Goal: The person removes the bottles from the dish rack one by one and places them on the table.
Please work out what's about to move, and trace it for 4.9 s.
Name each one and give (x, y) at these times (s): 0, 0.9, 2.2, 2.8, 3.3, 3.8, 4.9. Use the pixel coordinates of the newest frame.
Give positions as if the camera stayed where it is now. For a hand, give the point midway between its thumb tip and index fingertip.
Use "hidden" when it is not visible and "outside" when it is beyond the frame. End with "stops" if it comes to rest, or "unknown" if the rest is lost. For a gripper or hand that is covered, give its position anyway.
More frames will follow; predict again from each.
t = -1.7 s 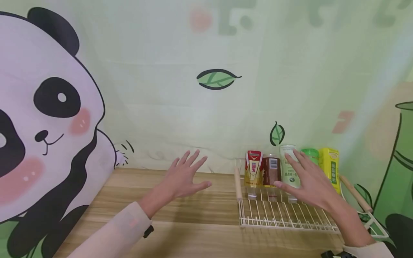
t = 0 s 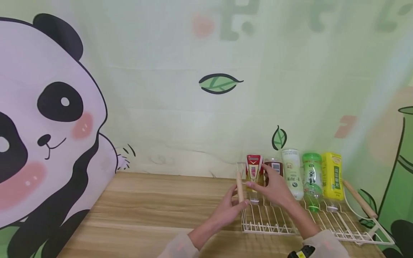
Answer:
red and gold label bottle: (254, 174) (250, 175) (257, 168) (242, 177) (239, 193) (238, 195) (180, 166)
left hand: (238, 186) (238, 188) (231, 175) (231, 168) (230, 186) (228, 189) (180, 166)
right hand: (248, 169) (247, 175) (255, 171) (243, 176) (237, 188) (235, 188) (265, 168)

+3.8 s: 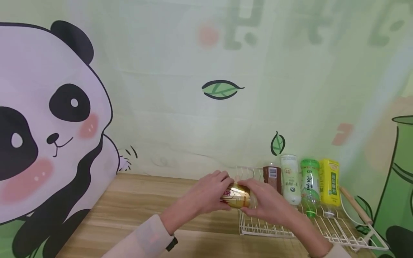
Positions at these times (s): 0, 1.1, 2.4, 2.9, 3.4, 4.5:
red and gold label bottle: (237, 196) (182, 167) (124, 180) stops
dark brown label bottle: (272, 178) (272, 178) (269, 180) (260, 186) (261, 186) (261, 179)
left hand: (228, 191) (181, 167) (126, 178) (126, 177) (124, 178) (195, 170)
right hand: (234, 191) (264, 171) (263, 175) (259, 180) (257, 187) (257, 179)

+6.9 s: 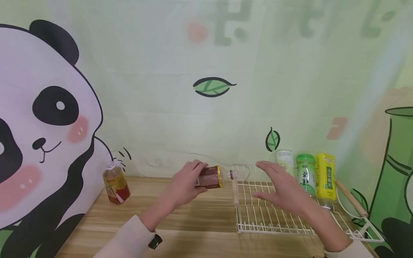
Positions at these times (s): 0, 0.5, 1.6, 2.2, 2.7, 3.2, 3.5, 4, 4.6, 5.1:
dark brown label bottle: (210, 177) (172, 166) (137, 179) (136, 182) stops
white and pale green bottle: (285, 166) (285, 166) (285, 166) (282, 177) (279, 176) (278, 177) (278, 177) (277, 176) (275, 176) (274, 176)
left hand: (206, 175) (173, 165) (140, 175) (138, 180) (138, 181) (138, 180) (138, 181) (138, 180) (138, 181) (137, 189)
right hand: (248, 175) (273, 164) (278, 174) (276, 175) (275, 178) (274, 180) stops

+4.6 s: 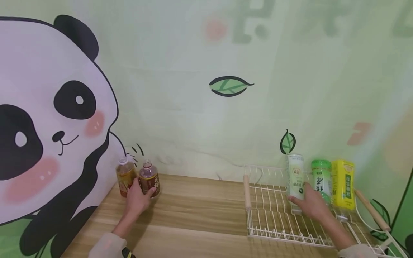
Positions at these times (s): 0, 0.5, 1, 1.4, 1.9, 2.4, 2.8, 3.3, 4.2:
white and pale green bottle: (296, 182) (296, 181) (281, 171) (258, 173) (247, 186) (246, 188) (243, 187) (238, 187) (208, 174)
left hand: (149, 178) (148, 186) (166, 180) (206, 176) (233, 173) (234, 182) (232, 181) (228, 183) (199, 175)
right hand: (286, 186) (286, 186) (277, 178) (262, 177) (252, 184) (248, 185) (245, 183) (238, 184) (261, 178)

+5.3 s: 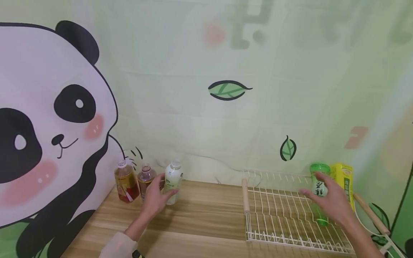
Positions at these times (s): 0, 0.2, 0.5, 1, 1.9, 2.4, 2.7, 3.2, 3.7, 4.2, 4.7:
green tea bottle: (320, 191) (320, 191) (320, 191) (321, 192) (317, 194) (316, 195) (315, 195) (314, 195) (314, 189) (294, 179) (264, 183)
left hand: (173, 178) (172, 179) (173, 179) (170, 179) (169, 179) (169, 179) (169, 179) (169, 181) (165, 187) (189, 197) (229, 173)
right hand: (298, 176) (303, 176) (309, 179) (313, 184) (309, 188) (307, 191) (306, 192) (304, 195) (305, 188) (288, 182) (263, 183)

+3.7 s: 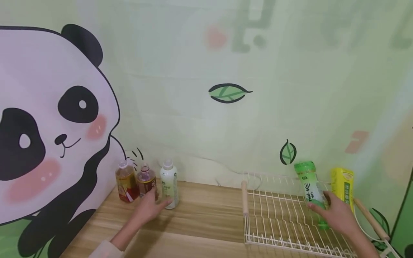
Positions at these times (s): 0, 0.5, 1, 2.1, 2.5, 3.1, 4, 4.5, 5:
green tea bottle: (313, 192) (292, 182) (261, 184) (251, 194) (247, 194) (241, 191) (201, 187) (196, 192) (193, 192)
left hand: (165, 188) (188, 198) (228, 174) (238, 186) (238, 188) (229, 187) (197, 184) (193, 189) (191, 189)
right hand: (304, 191) (287, 185) (262, 185) (247, 190) (245, 191) (249, 188) (321, 178) (335, 187) (330, 194)

